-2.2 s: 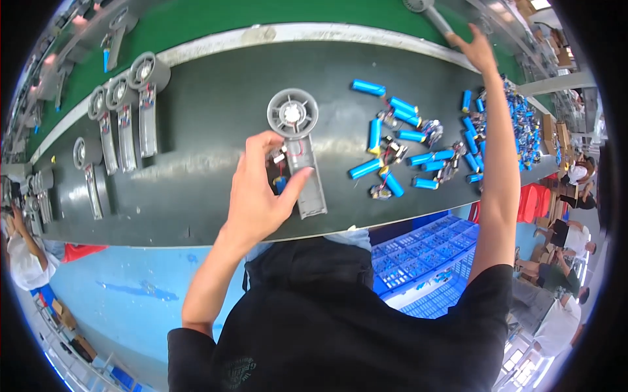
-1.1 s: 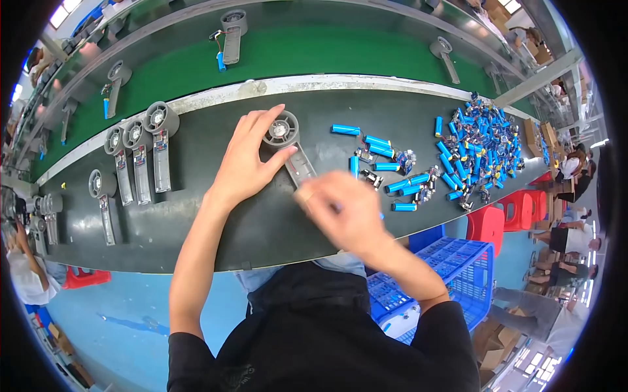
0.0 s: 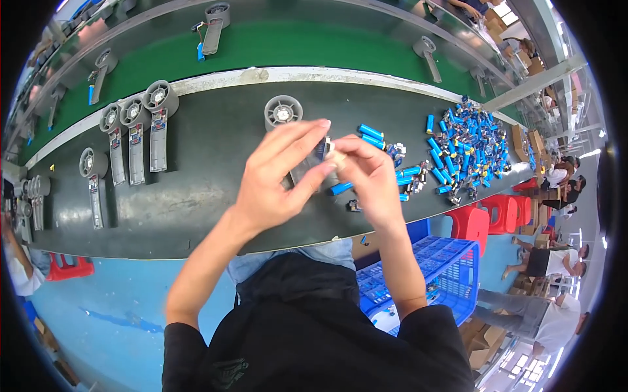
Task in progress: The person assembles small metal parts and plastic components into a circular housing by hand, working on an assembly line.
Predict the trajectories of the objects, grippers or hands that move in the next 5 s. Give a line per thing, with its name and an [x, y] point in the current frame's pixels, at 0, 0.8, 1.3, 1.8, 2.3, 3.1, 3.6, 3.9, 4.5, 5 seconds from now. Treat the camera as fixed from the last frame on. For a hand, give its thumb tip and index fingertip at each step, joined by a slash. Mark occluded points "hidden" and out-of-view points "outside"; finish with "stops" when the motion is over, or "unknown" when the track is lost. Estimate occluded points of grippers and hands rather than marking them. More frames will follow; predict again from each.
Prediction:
gray fan housing: [289, 132] [289, 132] [289, 132] [289, 132] [289, 132] [289, 132] [289, 132] [289, 132] [266, 68] [237, 18]
blue battery with circuit board: [326, 150] [267, 163] [263, 154] [270, 151] [271, 168] [267, 177] [266, 180] [268, 176] [258, 110] [243, 76]
gray fan housing: [429, 56] [429, 56] [429, 56] [429, 56] [429, 56] hidden hidden hidden [368, 36] [298, 127]
left hand: [316, 162]/[324, 129] [277, 164]/[276, 156] [272, 153]/[270, 152] [264, 159]/[265, 139] [268, 164]/[272, 141] [267, 167]/[274, 147] [267, 171]/[277, 151] [265, 169]/[275, 149] [255, 75]/[243, 57] [237, 32]/[221, 20]
right hand: [335, 155]/[328, 144] [294, 158]/[293, 150] [282, 156]/[280, 144] [280, 153]/[282, 145] [281, 154]/[282, 145] [284, 157]/[285, 150] [286, 160]/[286, 154] [297, 152]/[298, 141] [363, 44]/[367, 54] [296, 163]/[297, 161]

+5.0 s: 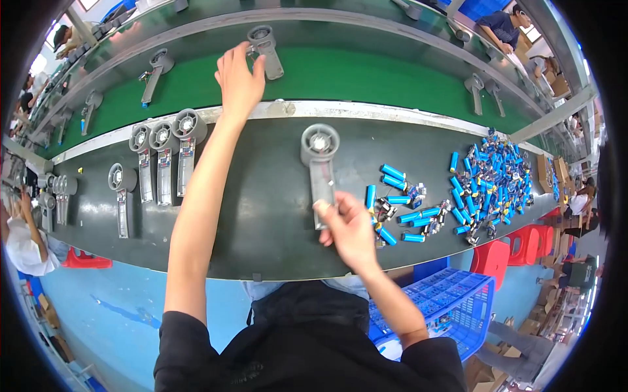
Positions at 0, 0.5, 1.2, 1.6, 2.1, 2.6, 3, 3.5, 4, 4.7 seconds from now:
gray fan housing: [266, 50] [151, 85] stops
blue battery with circuit board: [213, 126] [145, 104] stops
gray fan housing: [322, 169] [308, 190] [306, 190] [304, 191] stops
blue battery with circuit board: [395, 173] [395, 173] [416, 194] [430, 185] [323, 199] [240, 209] [264, 189] [276, 192] [288, 195] [278, 214]
left hand: [267, 61]/[251, 47] [319, 174]/[310, 137] [316, 172]/[312, 136] [316, 172]/[311, 136] [319, 208]/[328, 181] [299, 202]/[304, 195] [288, 177]/[288, 189] [281, 192]/[282, 188] [283, 196]/[287, 188] [279, 198]/[284, 180]
right hand: [319, 200]/[321, 196] [410, 185]/[419, 171] [428, 189]/[433, 179] [445, 183]/[446, 172] [348, 200]/[351, 175] [320, 201]/[319, 188] [297, 194]/[298, 184] [295, 196]/[293, 185] [295, 198]/[295, 188] [301, 195]/[301, 188]

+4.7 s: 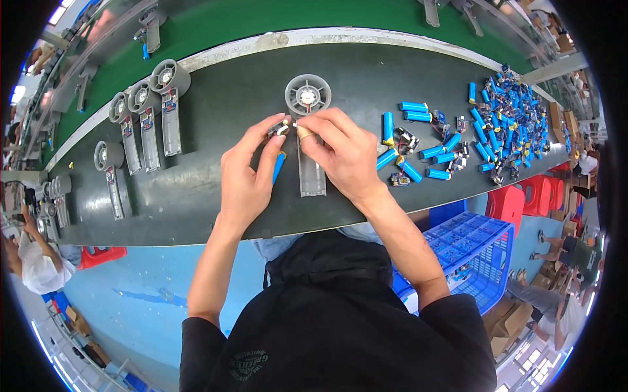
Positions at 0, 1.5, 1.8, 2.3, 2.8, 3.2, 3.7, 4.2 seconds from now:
gray fan housing: [310, 126] [310, 126] [310, 126] [297, 130] outside outside [158, 29] [158, 29]
blue battery with circuit board: [280, 155] [281, 161] [278, 164] [271, 159] outside outside [147, 29] [147, 29]
gray fan housing: [431, 10] [431, 10] [431, 10] [431, 10] outside [330, 115] [328, 127] [327, 134]
left hand: [280, 139]/[283, 118] [287, 151]/[295, 127] [285, 152]/[294, 131] [294, 162]/[287, 129] [249, 5]/outside [251, 9]/outside [336, 118]/[324, 75] [370, 132]/[374, 81]
right hand: [305, 133]/[304, 123] [307, 140]/[309, 134] [306, 141]/[308, 136] [338, 96]/[343, 80] [375, 3]/[374, 15] [324, 166]/[325, 163] [440, 125]/[441, 107] [429, 125]/[431, 94]

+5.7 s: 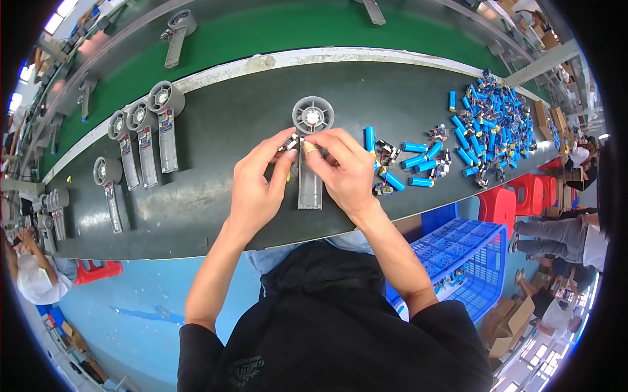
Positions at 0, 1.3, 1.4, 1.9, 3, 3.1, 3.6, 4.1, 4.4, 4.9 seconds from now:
gray fan housing: [311, 146] [311, 146] [311, 146] [311, 146] [241, 11] [145, 45] stops
blue battery with circuit board: [290, 157] [290, 169] [287, 173] [283, 177] [229, 23] [235, 22] stops
gray fan housing: [373, 10] hidden hidden hidden [313, 114] [310, 138] [313, 151] stops
blue battery with circuit board: hidden hidden hidden [372, 142] [372, 142] [372, 142] [371, 145] [371, 165] [295, 163] [287, 164]
left hand: [289, 154]/[292, 131] [293, 161]/[298, 137] [294, 164]/[300, 140] [291, 168]/[301, 145] [247, 37]/[228, 21] [296, 85]/[283, 57] [315, 141]/[315, 100] [343, 164]/[359, 120] [292, 159]/[302, 138] [316, 164]/[315, 156]
right hand: [308, 147]/[310, 138] [309, 154]/[312, 146] [309, 155]/[312, 149] [310, 156]/[311, 151] [319, 162]/[320, 158] [321, 186]/[321, 177] [393, 167]/[403, 147] [387, 165]/[391, 135] [359, 149]/[359, 130] [332, 158]/[328, 145]

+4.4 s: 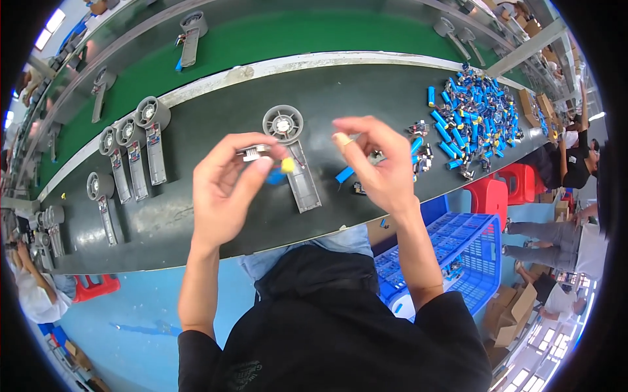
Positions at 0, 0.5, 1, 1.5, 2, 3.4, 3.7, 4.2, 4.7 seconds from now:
gray fan housing: [293, 151] [293, 151] [293, 151] [293, 151] [293, 151] [291, 146] [230, 54] [219, 38] [199, 40]
blue battery with circuit board: [273, 168] [267, 169] [263, 171] [273, 173] [277, 174] [270, 152] [215, 60] [198, 61] [184, 62]
gray fan housing: [451, 36] [451, 36] [451, 36] [451, 36] [451, 36] [451, 36] [451, 36] [412, 26] [312, 137]
left hand: [271, 164]/[279, 143] [297, 168]/[296, 160] [272, 163]/[272, 150] [274, 168]/[272, 143] [276, 173]/[277, 149] [282, 158]/[281, 140] [225, 62]/[219, 50] [212, 43]/[199, 29] [291, 130]/[269, 86]
right hand: [337, 150]/[334, 132] [313, 162]/[309, 149] [287, 158]/[286, 148] [286, 157]/[287, 149] [290, 159]/[291, 152] [298, 161]/[304, 138] [338, 30]/[345, 26] [389, 38]/[406, 41] [372, 133]/[373, 122]

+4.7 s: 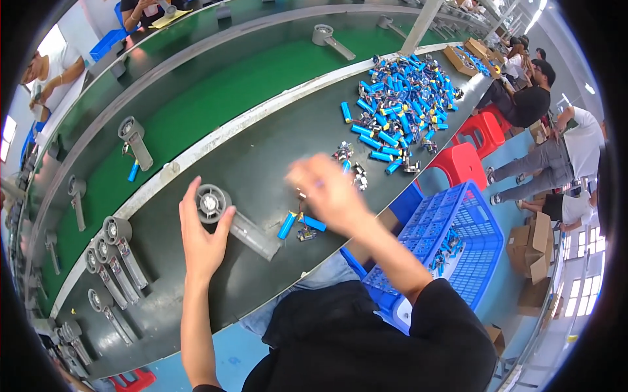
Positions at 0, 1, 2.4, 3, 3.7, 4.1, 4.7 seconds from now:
gray fan housing: [234, 221] [230, 239] [230, 239] [230, 239] [230, 239] [230, 239] [221, 223]
blue battery with circuit board: [344, 165] [239, 248] [219, 270] [226, 260] [229, 259] [229, 262] [214, 239]
left hand: [227, 209]/[195, 178] [243, 251]/[233, 225] [210, 254]/[204, 233] [225, 255]/[214, 238] [228, 257]/[221, 237] [227, 258]/[223, 240] [224, 229]/[201, 217]
right hand: [296, 183]/[296, 169] [262, 239]/[235, 226] [231, 238]/[226, 234] [231, 240]/[227, 235] [236, 240]/[232, 238] [239, 239]/[233, 240] [277, 66]/[292, 59]

